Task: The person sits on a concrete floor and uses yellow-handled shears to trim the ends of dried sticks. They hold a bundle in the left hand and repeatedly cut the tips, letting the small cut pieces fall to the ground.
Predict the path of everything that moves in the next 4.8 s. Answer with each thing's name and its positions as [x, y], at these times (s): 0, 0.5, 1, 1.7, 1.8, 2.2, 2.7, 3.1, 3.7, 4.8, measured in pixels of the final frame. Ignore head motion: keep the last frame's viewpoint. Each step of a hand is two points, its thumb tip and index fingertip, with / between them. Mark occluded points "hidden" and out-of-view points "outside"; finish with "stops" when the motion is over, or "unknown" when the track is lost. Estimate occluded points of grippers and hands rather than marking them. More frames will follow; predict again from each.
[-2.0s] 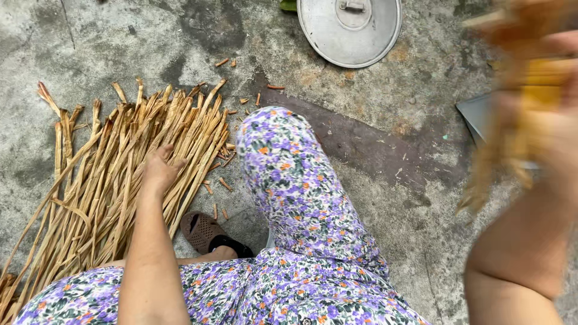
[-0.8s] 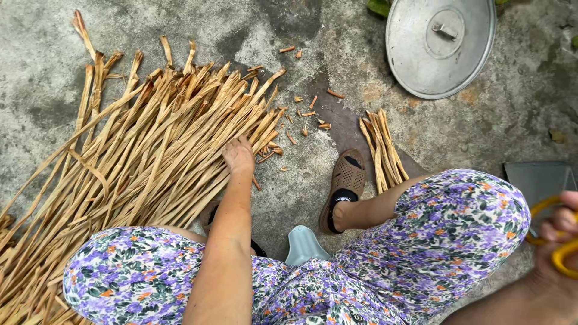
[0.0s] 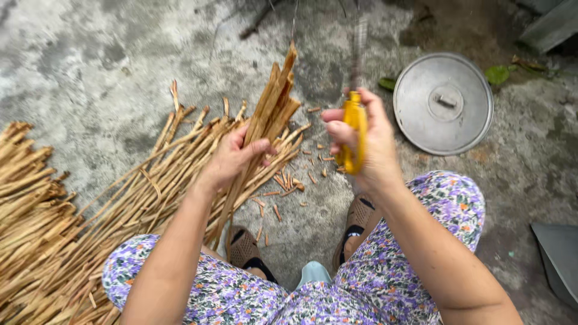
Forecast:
yellow-handled shears: [354, 108] [304, 116] [311, 134] [316, 123] [314, 127] [288, 154] [286, 151] [289, 161] [287, 158] [280, 162]
bundle of dried stalks: [253, 140] [276, 168] [272, 176] [269, 174] [266, 169] [258, 164] [259, 165] [257, 168] [253, 169] [250, 174]
left hand: [264, 142]/[270, 132] [279, 173]/[296, 160] [284, 156]/[294, 151] [286, 156]/[293, 147] [276, 148]/[281, 138] [264, 138]/[267, 134] [264, 136]/[262, 132] [261, 138]/[269, 135] [251, 135]/[251, 129] [256, 141]/[258, 141]
right hand: [331, 125]/[351, 91] [285, 135]/[297, 99] [300, 155]/[310, 113] [302, 133]/[312, 107] [297, 137]/[308, 108] [269, 169]/[284, 128] [270, 162]/[276, 140] [272, 168]/[277, 146] [270, 172]/[281, 148] [260, 178]/[277, 145]

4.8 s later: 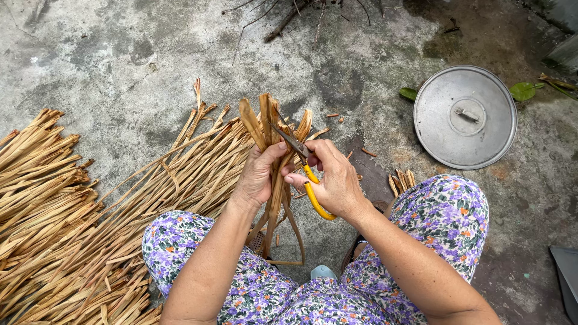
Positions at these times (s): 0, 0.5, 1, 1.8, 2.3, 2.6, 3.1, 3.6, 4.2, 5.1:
yellow-handled shears: [306, 166] [307, 165] [306, 162] [307, 166] [315, 160] [314, 160] [316, 155] [307, 156] [318, 161] [331, 145]
bundle of dried stalks: [275, 176] [276, 178] [277, 176] [277, 176] [274, 173] [266, 171] [264, 168] [280, 171] [280, 171] [281, 176]
left hand: [283, 144]/[285, 144] [283, 144]/[283, 136] [281, 141]/[283, 137] [280, 141]/[282, 133] [265, 132]/[286, 135] [259, 135]/[276, 135] [272, 140]/[266, 131] [292, 145]/[285, 139] [295, 148]/[291, 127] [288, 148]/[292, 147]
right hand: [286, 180]/[304, 150] [285, 181]/[302, 149] [287, 172]/[303, 149] [287, 177]/[305, 155] [298, 173]/[299, 153] [300, 174]/[298, 155] [294, 168]/[306, 140] [289, 167]/[299, 147] [294, 169]/[305, 144] [307, 152]/[319, 131]

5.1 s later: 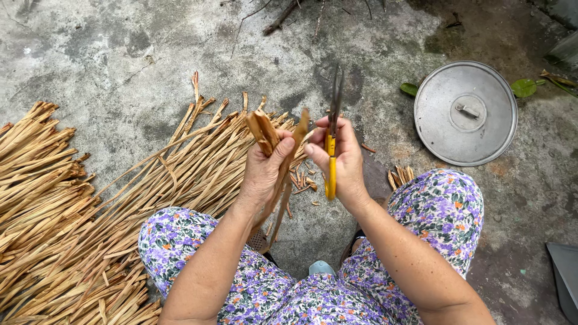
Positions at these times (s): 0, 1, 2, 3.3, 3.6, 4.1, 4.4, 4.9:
yellow-handled shears: [331, 140] [302, 158] [319, 144] [308, 153] [304, 158] [304, 155] [310, 142] [341, 142]
bundle of dried stalks: [280, 172] [278, 168] [292, 157] [278, 168] [277, 168] [279, 167] [272, 165] [326, 119]
left hand: [288, 144]/[292, 142] [274, 133]/[278, 131] [306, 149]/[300, 134] [279, 137]/[283, 133] [280, 137]/[282, 133] [281, 136]/[284, 135] [279, 131]/[280, 118] [322, 173]/[288, 107]
right hand: [306, 147]/[319, 126] [283, 167]/[293, 148] [294, 154]/[310, 130] [287, 171]/[305, 130] [284, 176]/[303, 130] [288, 163]/[294, 138] [288, 161]/[301, 128] [315, 129]/[328, 108]

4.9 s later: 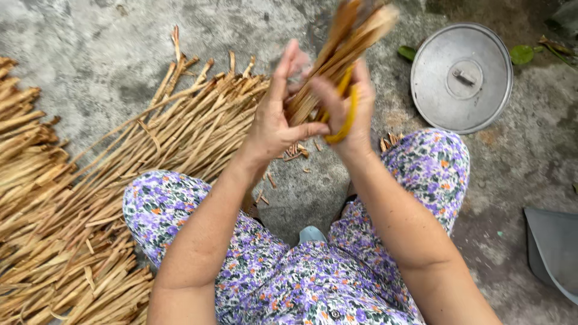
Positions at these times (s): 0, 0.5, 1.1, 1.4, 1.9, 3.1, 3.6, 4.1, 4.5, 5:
yellow-handled shears: [343, 99] [401, 142] [438, 170] hidden hidden [334, 66] [350, 45] [402, 19] [433, 11] [439, 12]
bundle of dried stalks: [325, 77] [387, 127] [434, 164] [399, 162] [401, 172] hidden hidden hidden hidden hidden
bundle of dried stalks: hidden hidden hidden hidden hidden [307, 74] [282, 103] [300, 112] [298, 114] [287, 113]
pair of thin dried stalks: hidden hidden hidden hidden hidden hidden hidden [365, 46] [359, 68] [354, 62]
left hand: [323, 132]/[288, 55] [275, 123]/[266, 98] [260, 151]/[257, 141] [267, 155]/[257, 139] [266, 149]/[258, 139] [314, 102]/[300, 98] [307, 101]/[313, 99] [319, 125]/[319, 119] [314, 119]/[312, 119] [308, 117]/[316, 107]

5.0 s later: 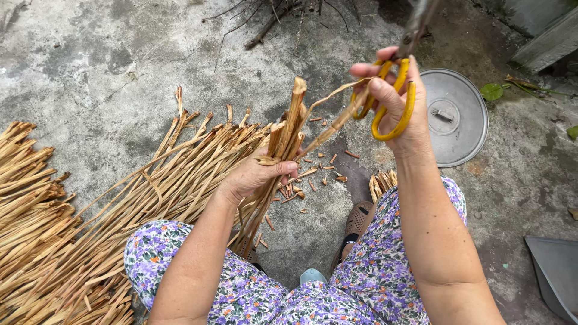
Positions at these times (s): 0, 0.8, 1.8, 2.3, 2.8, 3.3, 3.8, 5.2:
yellow-handled shears: [394, 77] [369, 88] [534, 89] [551, 167] [563, 219] [422, 142] [293, 165] [313, 153]
bundle of dried stalks: [275, 162] [277, 168] [234, 150] [237, 144] [245, 150] [246, 149] [248, 152] [259, 158]
pair of thin dried stalks: [330, 117] [325, 119] [388, 102] [460, 203] [517, 282] hidden hidden hidden
left hand: [294, 165]/[301, 155] [296, 170]/[299, 160] [258, 154]/[260, 139] [258, 134]/[261, 129] [260, 143]/[267, 136] [253, 142]/[262, 136] [259, 140]/[261, 133] [267, 142]/[274, 141]
right hand: [371, 83]/[384, 57] [350, 95]/[358, 72] [519, 67]/[546, 50] unknown

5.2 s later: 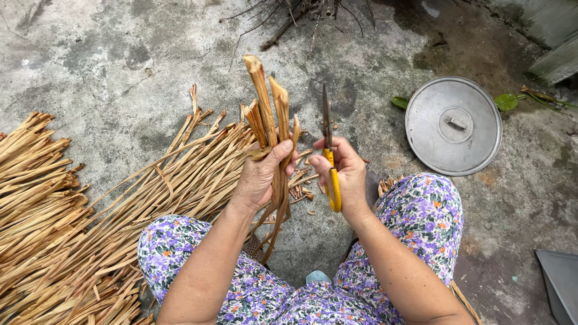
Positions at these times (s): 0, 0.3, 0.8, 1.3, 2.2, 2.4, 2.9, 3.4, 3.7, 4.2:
yellow-handled shears: [329, 155] [312, 175] [345, 145] [354, 144] [338, 165] [339, 167] [346, 158] [320, 170] [320, 169] [343, 155]
bundle of dried stalks: [275, 158] [276, 159] [282, 167] [281, 167] [260, 153] [259, 155] [257, 155] [281, 163] [281, 163] [284, 169]
left hand: [285, 143]/[291, 142] [282, 139]/[290, 134] [293, 155]/[304, 152] [306, 164]/[304, 148] [283, 149]/[286, 140] [283, 153]/[287, 144] [281, 151]/[283, 140] [299, 153]/[292, 141] [299, 153]/[293, 143] [297, 160]/[302, 147]
right hand: [308, 160]/[315, 149] [293, 183]/[304, 158] [321, 155]/[330, 127] [330, 152]/[339, 126] [322, 179]/[325, 159] [320, 186]/[330, 157] [323, 170]/[331, 152] [296, 184]/[321, 145] [301, 178]/[310, 152] [319, 165]/[327, 140]

